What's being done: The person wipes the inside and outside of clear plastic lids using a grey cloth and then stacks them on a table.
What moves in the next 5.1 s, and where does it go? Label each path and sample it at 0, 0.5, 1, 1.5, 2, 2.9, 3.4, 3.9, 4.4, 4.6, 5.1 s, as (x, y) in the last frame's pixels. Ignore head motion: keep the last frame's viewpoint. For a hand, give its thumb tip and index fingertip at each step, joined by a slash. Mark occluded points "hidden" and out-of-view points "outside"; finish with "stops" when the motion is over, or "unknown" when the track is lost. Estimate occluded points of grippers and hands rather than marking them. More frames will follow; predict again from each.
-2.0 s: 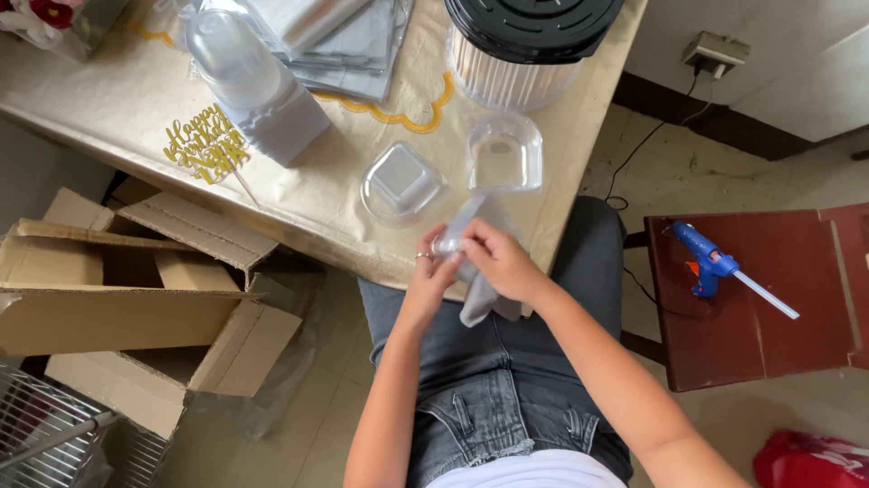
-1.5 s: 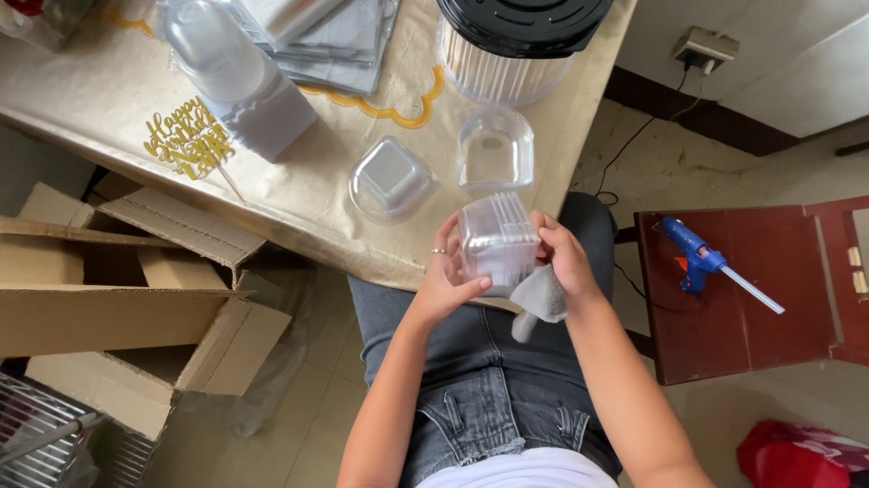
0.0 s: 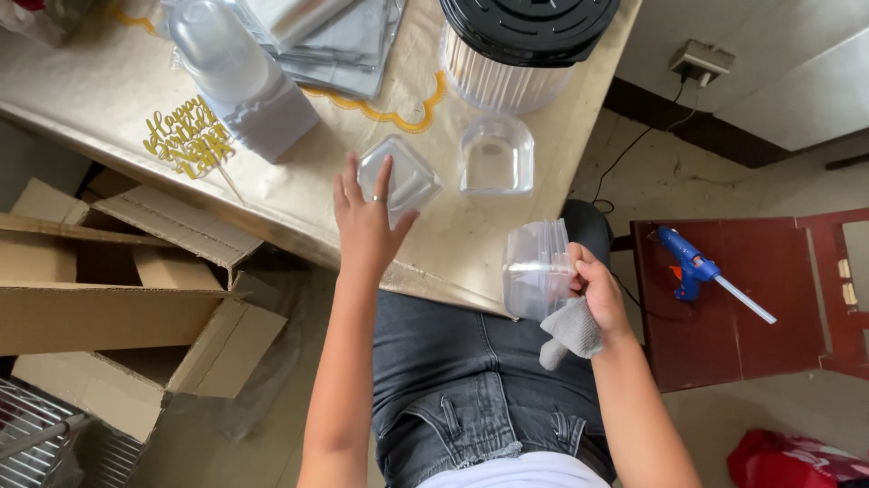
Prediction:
grey cloth: (570, 331) (536, 340) (562, 345) (550, 335) (578, 324) (565, 331) (556, 341) (534, 331) (538, 345) (552, 355) (577, 335)
stack of clear plastic lids: (538, 270) (519, 254) (506, 262) (501, 257) (553, 249) (535, 259) (524, 268) (517, 257) (512, 259) (510, 273) (549, 256)
clear plastic lid: hidden hidden hidden hidden (383, 209) (400, 161) (392, 174) stops
left hand: (416, 220)/(385, 158) (532, 302)/(496, 223) (511, 314)/(473, 214) (503, 303)/(461, 209) (431, 242)/(346, 166) (432, 189)/(391, 123) (456, 181)/(403, 121) (519, 272)/(506, 233) (528, 299)/(503, 229) (522, 319)/(506, 230) (488, 308)/(453, 214)
right hand: (578, 264)/(581, 278) (530, 275)/(533, 285) (566, 262)/(557, 284) (551, 258)/(549, 280) (599, 244)/(595, 267) (573, 258)/(574, 280) (559, 264)/(561, 286) (542, 263)/(540, 281) (531, 281)/(532, 299) (542, 280)/(550, 302) (591, 256)/(597, 282)

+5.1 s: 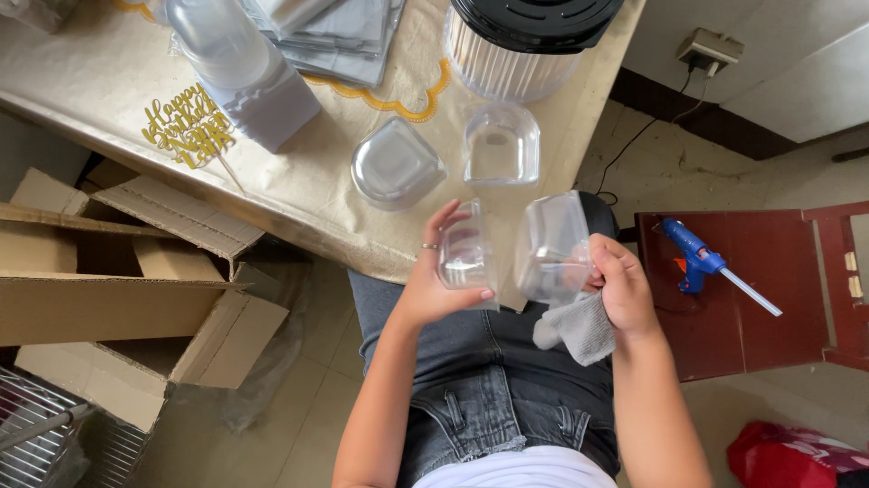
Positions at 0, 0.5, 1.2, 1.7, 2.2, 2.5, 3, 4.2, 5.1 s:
grey cloth: (580, 328) (567, 328) (557, 329) (554, 330) (549, 332) (547, 329) (552, 341) (605, 305) (586, 309)
stack of clear plastic lids: (554, 248) (543, 253) (533, 259) (529, 260) (524, 262) (524, 248) (519, 250) (584, 218) (564, 228)
clear plastic lid: (466, 253) (406, 209) (407, 152) (410, 151) (401, 158) stops
left hand: (492, 298)/(458, 202) (437, 248)/(374, 162) (426, 180)/(400, 107) (433, 183)/(419, 113) (456, 189)/(431, 114) (537, 259)/(510, 186) (537, 282)/(511, 202) (470, 259)/(447, 176) (454, 251)/(413, 197)
right hand: (596, 248)/(601, 275) (578, 252)/(583, 277) (559, 261)/(564, 283) (555, 262)/(561, 283) (549, 264)/(555, 282) (557, 254)/(551, 273) (555, 258)/(552, 279) (658, 233)/(654, 265) (623, 240)/(625, 266)

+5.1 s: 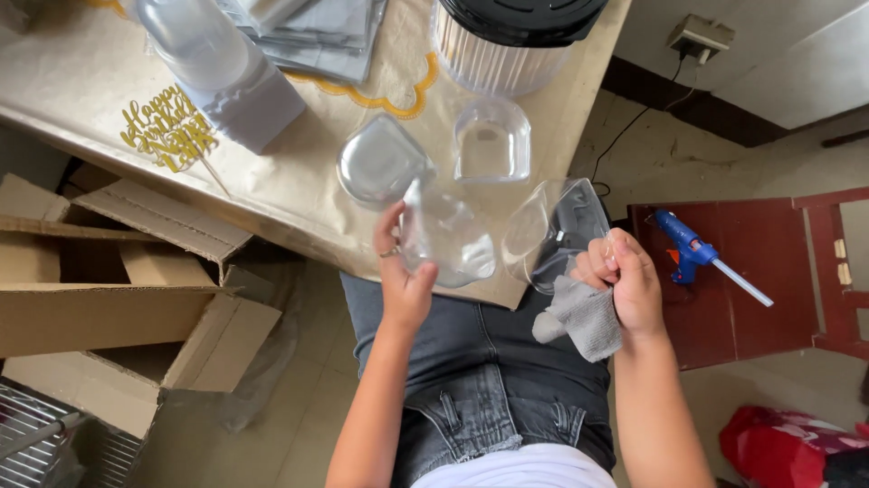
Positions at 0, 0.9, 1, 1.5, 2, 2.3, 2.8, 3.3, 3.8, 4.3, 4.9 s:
grey cloth: (581, 316) (579, 308) (580, 307) (559, 346) (559, 282) (527, 229) (531, 224) (513, 254) (520, 241) (515, 249) (529, 314)
stack of clear plastic lids: (557, 235) (553, 227) (554, 226) (512, 273) (532, 233) (504, 214) (511, 226) (506, 235) (499, 237) (474, 231) (500, 254)
clear plastic lid: (448, 236) (471, 257) stops
left hand: (445, 262)/(402, 208) (404, 271)/(393, 239) (397, 273)/(384, 241) (518, 336)/(490, 219) (516, 244)/(521, 172) (495, 216)/(504, 161) (506, 232)/(512, 185) (499, 228)/(507, 184) (491, 229)/(490, 194) (435, 211)/(468, 186) (494, 250)/(450, 200)
right hand: (616, 246)/(618, 272) (605, 230)/(612, 259) (602, 231)/(609, 260) (550, 276)/(565, 296) (588, 227)/(571, 215) (520, 262)/(511, 200) (541, 208)/(550, 183) (509, 255)/(504, 223) (516, 274)/(484, 231) (494, 305)/(483, 282) (542, 256)/(512, 281)

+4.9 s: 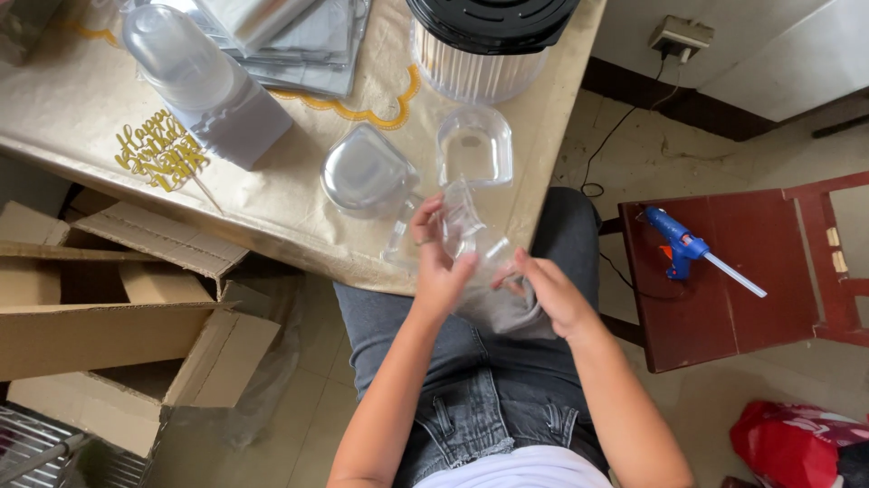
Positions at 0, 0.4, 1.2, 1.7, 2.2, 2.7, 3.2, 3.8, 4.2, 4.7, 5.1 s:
grey cloth: (516, 309) (553, 285) (535, 284) (530, 287) (522, 278) (541, 278) stops
stack of clear plastic lids: (482, 251) (536, 238) (485, 145) (485, 145) (485, 145) (485, 147) (484, 151) (479, 154) (477, 154) hidden hidden
left hand: (477, 247)/(432, 199) (485, 262)/(502, 213) (461, 197)/(455, 195) (453, 193)/(446, 189) (462, 190)/(478, 152) (484, 151)/(489, 146) (476, 152)/(487, 147) (482, 151)/(492, 136) (479, 159)/(489, 143) (490, 201)/(489, 181) (479, 193)/(484, 185)
right hand: (526, 251)/(498, 277) (575, 236)/(568, 235) (544, 264)/(528, 271) (539, 266)/(525, 274) (534, 249)/(536, 249) (513, 229)/(521, 224) stops

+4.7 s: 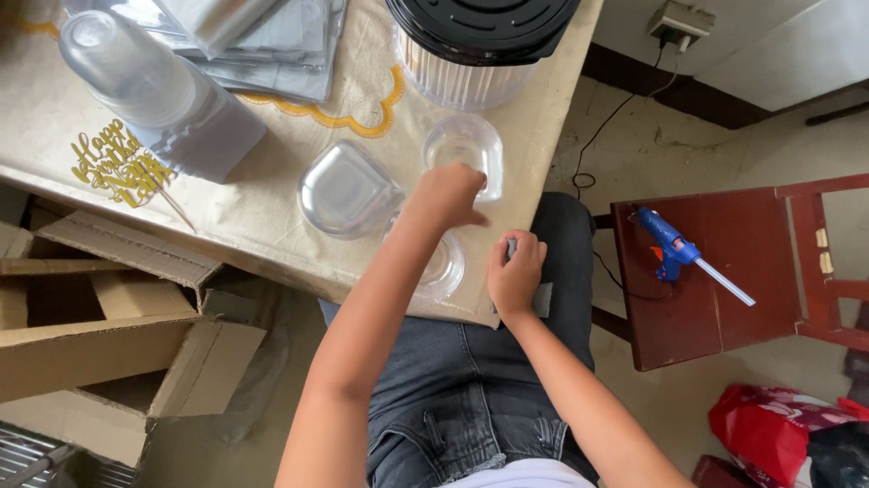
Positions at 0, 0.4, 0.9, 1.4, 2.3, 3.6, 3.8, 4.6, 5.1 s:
clear plastic lid: (463, 156) (465, 157) (470, 160) (471, 159) (475, 166) (469, 159) (471, 167) stops
left hand: (477, 212)/(476, 191) (466, 203)/(471, 194) (474, 202)/(478, 194) (475, 197)/(480, 189) (464, 208)/(472, 206) (461, 203)/(464, 206) (460, 206)/(465, 209) (454, 171)/(460, 143) (433, 155)/(430, 145)

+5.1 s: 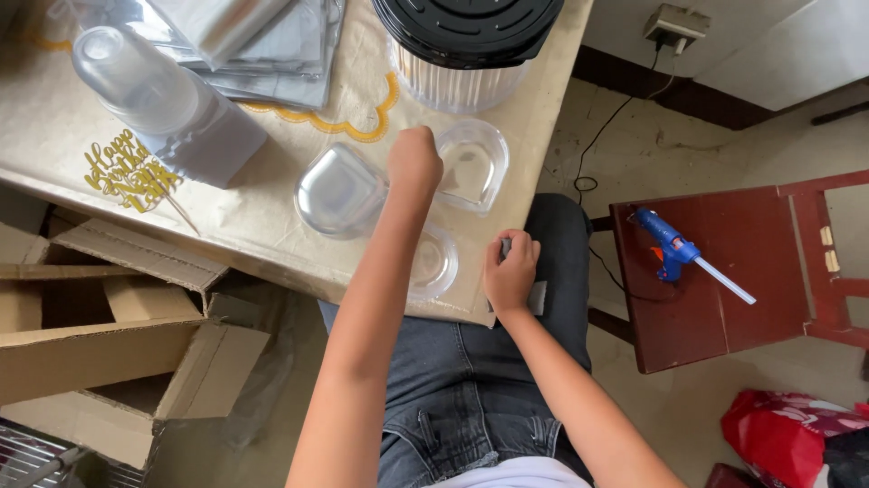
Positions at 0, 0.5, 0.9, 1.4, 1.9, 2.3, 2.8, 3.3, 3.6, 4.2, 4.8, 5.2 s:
grey cloth: (535, 294) (535, 295) (536, 296) (534, 311) (564, 311) (693, 332) (690, 317) (680, 321) (682, 325) (658, 292) (622, 306) (594, 312)
clear plastic lid: (470, 165) (497, 194) (516, 218) (539, 270) (523, 264) (534, 297) (506, 332) (502, 349) (499, 335) (498, 335) (555, 267) (536, 266)
left hand: (429, 156)/(427, 147) (462, 192)/(456, 154) (489, 208)/(484, 171) (493, 279)/(483, 278) (480, 289)/(483, 249) (496, 305)/(502, 290) (488, 290)/(488, 279) (496, 294)/(495, 278) (485, 283)/(486, 260) (484, 268)/(488, 260) (328, 279)/(327, 258) (393, 298)/(395, 293)
right hand: (496, 240)/(502, 237) (496, 241)/(506, 237) (492, 244)/(501, 236) (478, 247)/(474, 235) (579, 255)/(575, 227) (529, 311)/(544, 266) (508, 291)/(526, 269) (516, 282)/(531, 284) (514, 279)/(527, 277) (505, 271)/(520, 278) (586, 236)/(594, 230) (575, 253)/(579, 241)

